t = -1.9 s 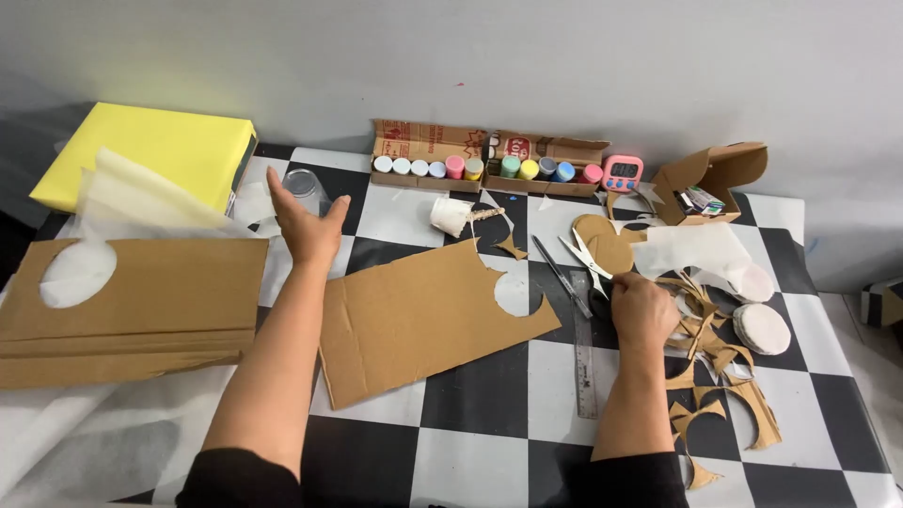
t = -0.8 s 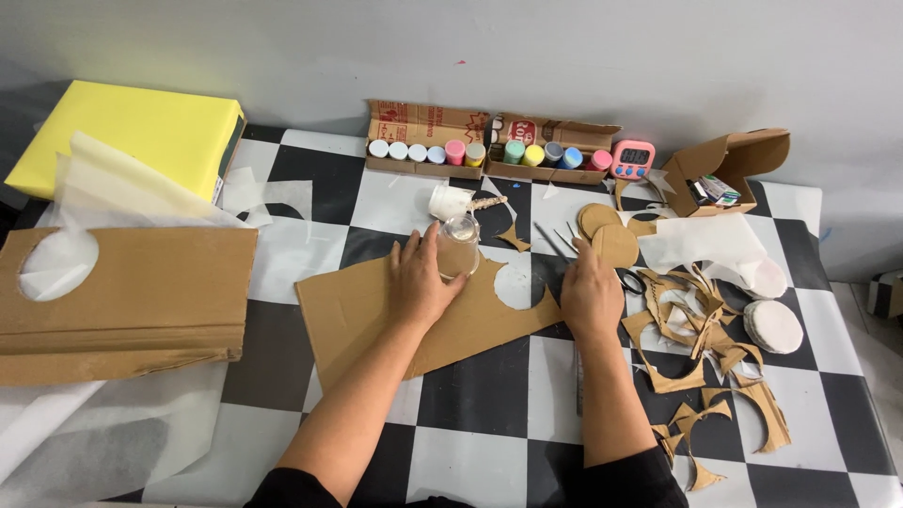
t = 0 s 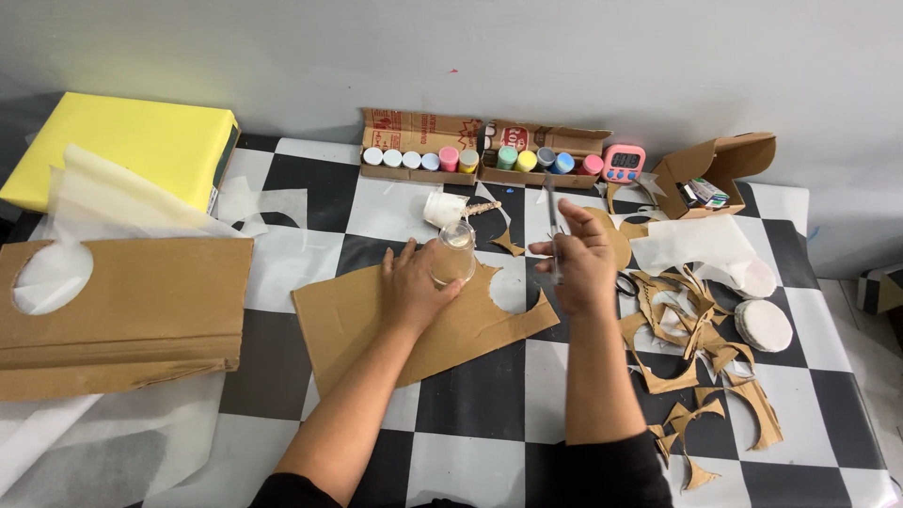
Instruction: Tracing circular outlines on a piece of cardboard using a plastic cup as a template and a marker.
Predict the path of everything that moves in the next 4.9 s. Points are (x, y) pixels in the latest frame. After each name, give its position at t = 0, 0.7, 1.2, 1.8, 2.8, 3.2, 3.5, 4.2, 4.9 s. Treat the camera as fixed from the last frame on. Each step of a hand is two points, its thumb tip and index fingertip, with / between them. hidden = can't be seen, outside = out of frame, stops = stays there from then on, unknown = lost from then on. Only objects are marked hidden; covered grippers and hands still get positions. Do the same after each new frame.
marker pen: (553, 226) (554, 249) (552, 251) (527, 278) (521, 279) (516, 296) (524, 293) (521, 303) (521, 301)
right hand: (556, 239)/(560, 213) (554, 243)/(539, 239) (556, 240)/(540, 241) (507, 265)/(507, 255) (498, 271)/(498, 264) (492, 281)/(488, 277) (502, 276)/(495, 273) (494, 288)/(485, 288) (491, 289)/(483, 288)

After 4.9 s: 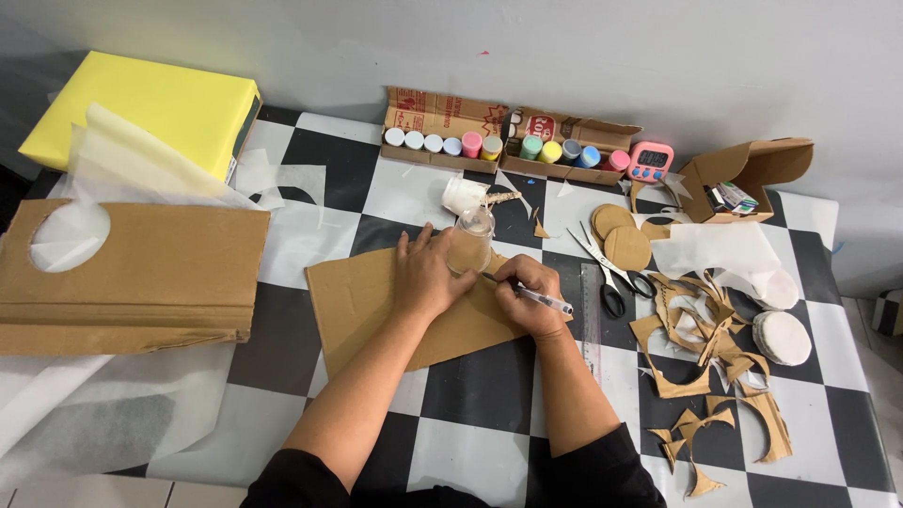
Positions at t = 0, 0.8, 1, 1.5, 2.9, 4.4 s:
marker pen: (533, 295) (538, 290) (542, 281) (509, 269) (507, 293) (491, 296)
left hand: (474, 274)/(452, 232) (467, 275)/(452, 233) (469, 273)/(454, 232) (467, 268)/(451, 221) (464, 227)/(480, 233) (463, 225)/(478, 234)
right hand: (505, 280)/(497, 279) (508, 275)/(499, 274) (530, 245)/(515, 240) (502, 237)/(483, 222) (476, 284)/(478, 282) (463, 282)/(461, 280)

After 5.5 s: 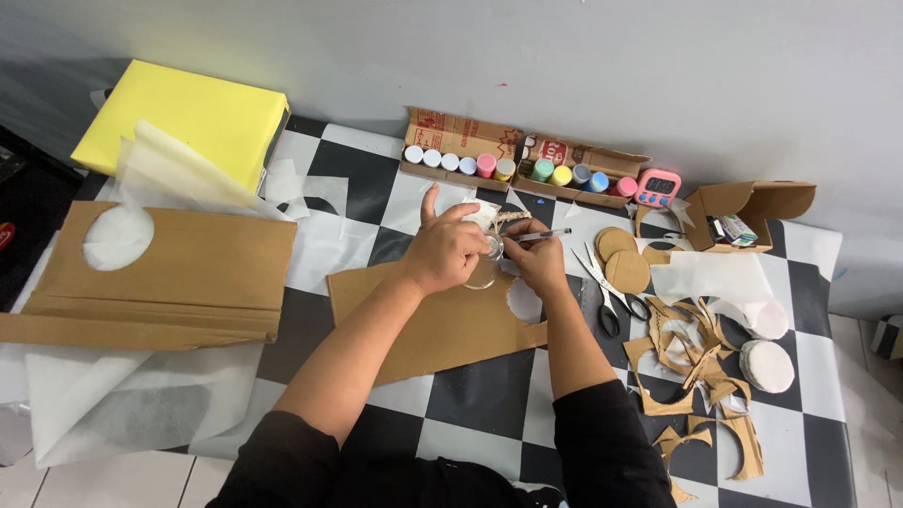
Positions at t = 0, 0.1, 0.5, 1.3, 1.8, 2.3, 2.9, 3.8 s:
marker pen: (538, 236) (538, 235) (551, 253) (489, 306) (463, 295) (448, 297) (559, 304) (509, 194)
right hand: (504, 242)/(509, 233) (505, 244)/(508, 234) (525, 257)/(528, 249) (465, 298)/(470, 295) (460, 283)/(460, 282) (461, 286)/(456, 279) (527, 287)/(524, 287) (474, 232)/(477, 216)

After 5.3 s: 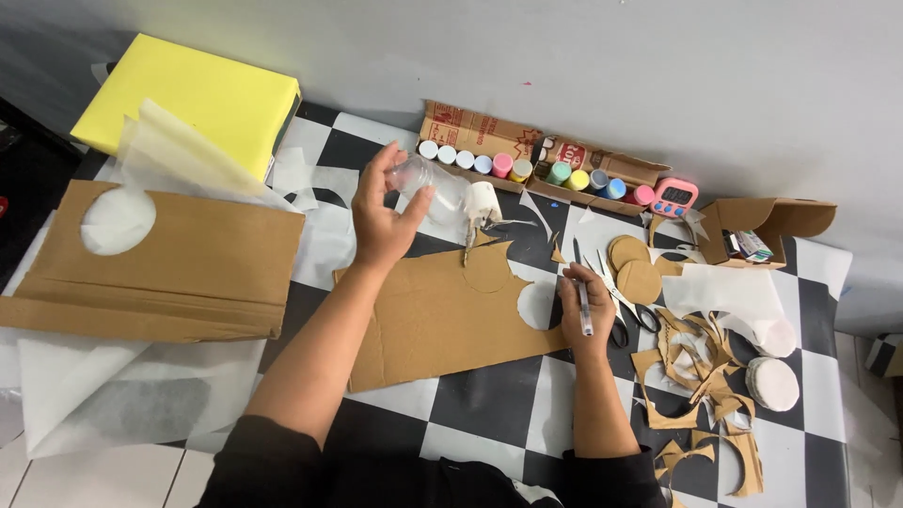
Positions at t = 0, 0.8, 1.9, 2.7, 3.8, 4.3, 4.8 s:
clear plastic cup: (427, 189) (453, 290) (491, 292) (491, 292) (516, 276) stops
marker pen: (581, 289) (519, 214) (556, 289) (543, 340) (546, 318) (553, 320) (584, 324)
cardboard sheet with scalloped cut edge: (440, 316) (440, 316) (447, 322) (446, 317) (460, 263) stops
small white glue cup with stick: (481, 203) (485, 201) (470, 190) stops
left hand: (428, 188)/(394, 145) (462, 292)/(465, 234) (466, 213)/(449, 191) (463, 378)/(463, 283) (510, 301)/(499, 228) (512, 311)/(496, 231) (512, 315)/(498, 234)
right hand: (566, 281)/(574, 265) (506, 217)/(507, 194) (539, 292)/(546, 275) (513, 368)/(531, 331) (533, 315)/(538, 306) (545, 314)/(544, 302) (575, 310)/(569, 294)

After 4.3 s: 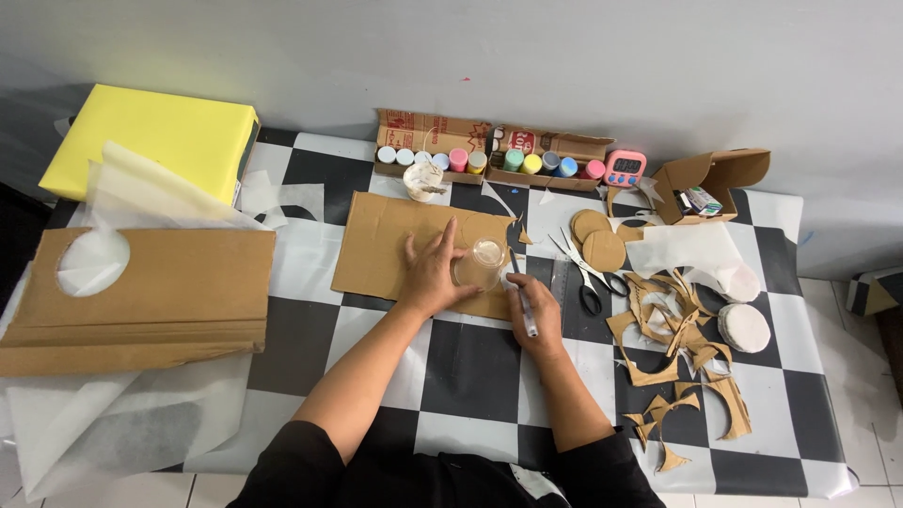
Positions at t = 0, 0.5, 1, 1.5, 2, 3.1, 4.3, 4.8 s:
marker pen: (522, 295) (551, 293) (552, 259) (552, 252) (543, 254) (539, 261) (516, 323) (504, 343)
right hand: (514, 290)/(510, 279) (540, 281)/(532, 268) (533, 254)/(528, 249) (537, 249)/(535, 243) (524, 253)/(524, 247) (522, 257)/(518, 254) (503, 303)/(506, 306) (492, 318)/(493, 323)

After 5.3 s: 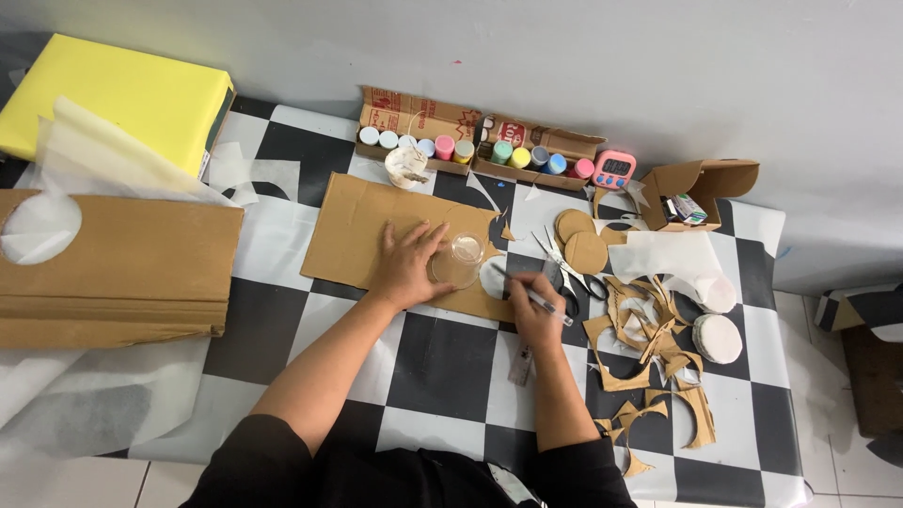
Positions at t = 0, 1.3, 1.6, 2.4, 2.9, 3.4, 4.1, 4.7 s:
marker pen: (533, 295) (559, 331) (489, 331) (504, 323) (468, 308) (469, 312) (456, 300) (519, 290)
left hand: (458, 288)/(447, 225) (452, 254)/(463, 256) (450, 255)/(463, 256) (450, 247)/(465, 252) (457, 241)/(465, 252) stops
right hand: (515, 284)/(510, 281) (534, 294)/(521, 294) (465, 313)/(463, 309) (481, 307)/(478, 304) (443, 290)/(443, 287) (447, 297)/(447, 296) (440, 282)/(440, 279) (493, 286)/(490, 281)

